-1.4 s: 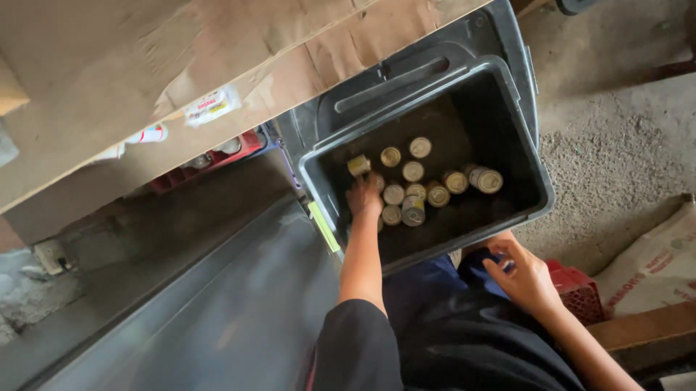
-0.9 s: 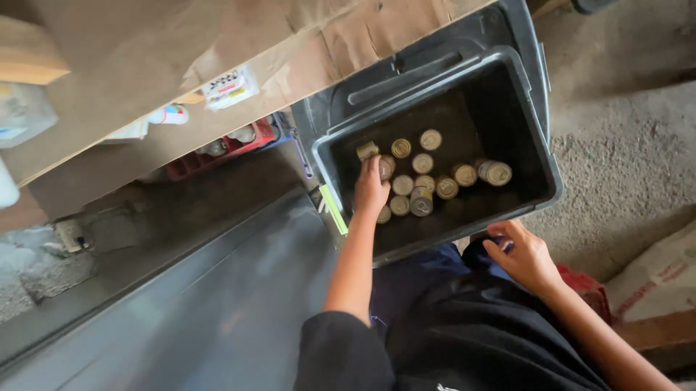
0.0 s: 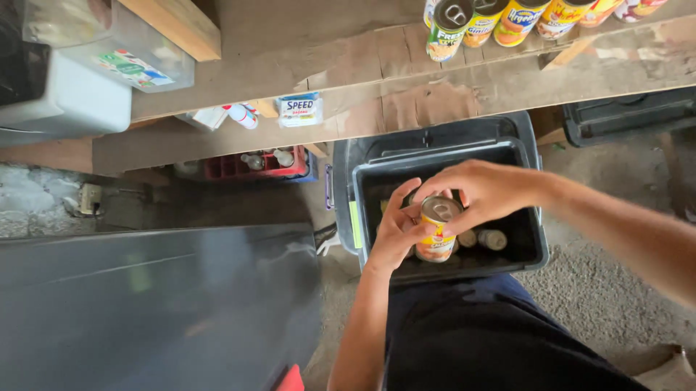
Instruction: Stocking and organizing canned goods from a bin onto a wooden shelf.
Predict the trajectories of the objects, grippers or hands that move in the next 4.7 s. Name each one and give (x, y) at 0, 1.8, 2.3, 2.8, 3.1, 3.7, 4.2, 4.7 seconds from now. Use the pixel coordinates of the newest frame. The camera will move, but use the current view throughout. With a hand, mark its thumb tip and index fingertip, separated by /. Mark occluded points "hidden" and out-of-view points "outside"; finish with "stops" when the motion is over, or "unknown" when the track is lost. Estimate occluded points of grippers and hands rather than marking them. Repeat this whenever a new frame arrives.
yellow-labeled can: (437, 229) hidden hidden hidden hidden hidden hidden outside
white and red labeled can: hidden (379, 200) (391, 218) (396, 216) (411, 188) (427, 211) (389, 97) (428, 90)
left hand: (431, 231)/(419, 181) (402, 224)/(394, 216) (399, 220)/(396, 215) (399, 216)/(397, 211) (410, 198)/(401, 173) (429, 220)/(392, 169) (376, 215)/(352, 186) (348, 245)/(343, 236)
right hand: (449, 235)/(418, 207) (448, 51)/(455, 41) (508, 276)/(510, 263) (513, 282)/(517, 269) (499, 249)/(501, 235) (427, 215)/(406, 179) (391, 108)/(381, 82) (323, 4)/outside

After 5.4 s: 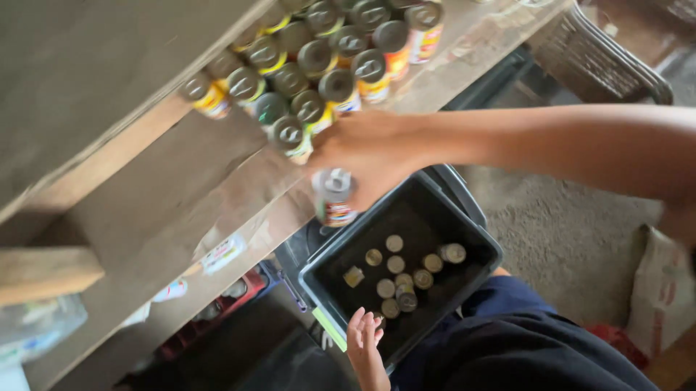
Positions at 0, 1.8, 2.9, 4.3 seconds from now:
green-labeled can: (386, 288) (386, 288) (386, 288) (323, 314)
right hand: (349, 203)/(320, 176) outside (488, 206)/(486, 200) (339, 312)/(294, 308)

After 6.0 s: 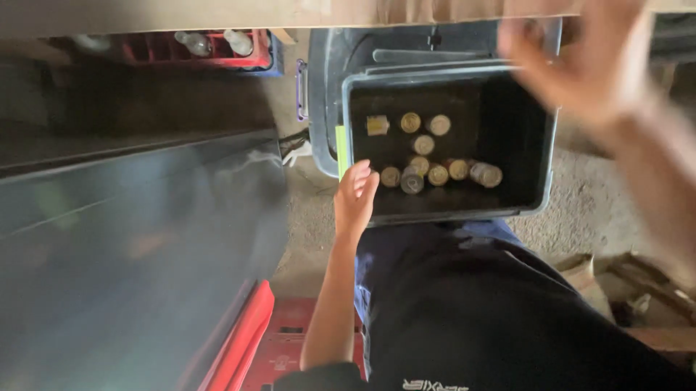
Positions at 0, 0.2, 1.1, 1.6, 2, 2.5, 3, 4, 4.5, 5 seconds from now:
can with gray pull-tab lid: (411, 181) (411, 181) (389, 151) (381, 150) stops
orange and yellow labeled can: (419, 165) (419, 165) (419, 165) (423, 173) (431, 163) (473, 202) (493, 152) outside outside hidden
left hand: (373, 174)/(364, 161) (408, 163)/(398, 150) (396, 161)/(398, 145) (420, 175)/(430, 161) (434, 174)/(436, 140) (475, 175)/(501, 139) (474, 168)/(500, 135) (373, 191)/(385, 173) (342, 189)/(354, 175) (409, 166)/(402, 154)

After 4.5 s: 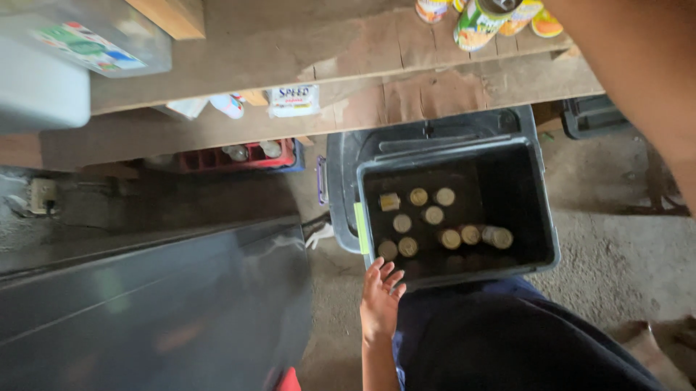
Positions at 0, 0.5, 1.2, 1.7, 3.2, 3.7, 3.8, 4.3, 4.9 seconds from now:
yellow-labeled can: (470, 234) (470, 234) (471, 237) (473, 239) (418, 65) (426, 71) stops
left hand: (371, 274)/(380, 259) (428, 247)/(420, 236) (464, 246)/(462, 238) (474, 254)/(477, 228) (376, 311)/(381, 287) (375, 290)/(378, 270) (379, 283)/(380, 264) (467, 273)/(456, 252) (493, 254)/(498, 231)

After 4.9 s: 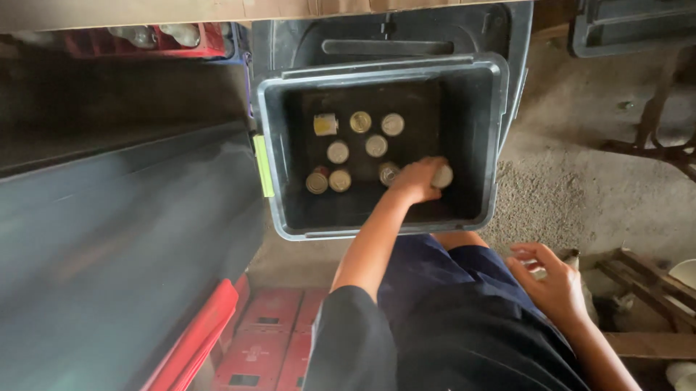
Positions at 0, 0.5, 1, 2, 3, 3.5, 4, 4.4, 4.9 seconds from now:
pale-labeled can: (439, 175) (411, 149) stops
yellow-labeled can: (419, 170) (419, 170) (427, 183) (293, 236) hidden hidden hidden hidden hidden
left hand: (432, 188)/(445, 162) (413, 162)/(418, 141) (426, 178)/(434, 171) (266, 213)/(327, 206) (225, 242)/(254, 209) (235, 232)/(260, 203) (303, 188)/(296, 169) (349, 187)/(338, 170) (351, 185)/(347, 172)
right hand: (510, 263)/(515, 247) (535, 269)/(538, 256) (536, 260)/(537, 248) (323, 235)/(279, 184) unknown

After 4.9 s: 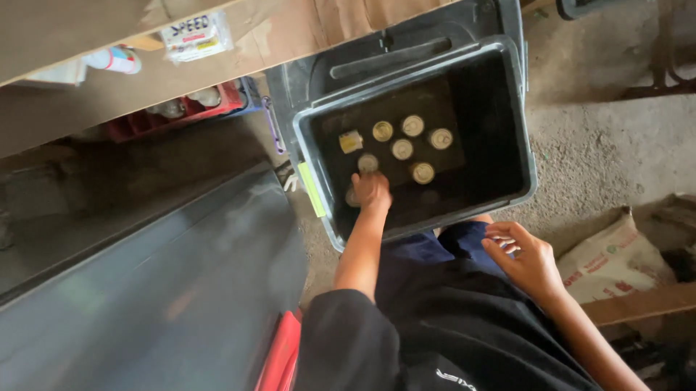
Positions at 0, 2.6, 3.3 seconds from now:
left hand: (386, 192)/(379, 181) (328, 204)/(323, 193) (360, 197)/(360, 198)
right hand: (488, 243)/(492, 229) (340, 60)/(353, 55) (507, 266)/(510, 255)

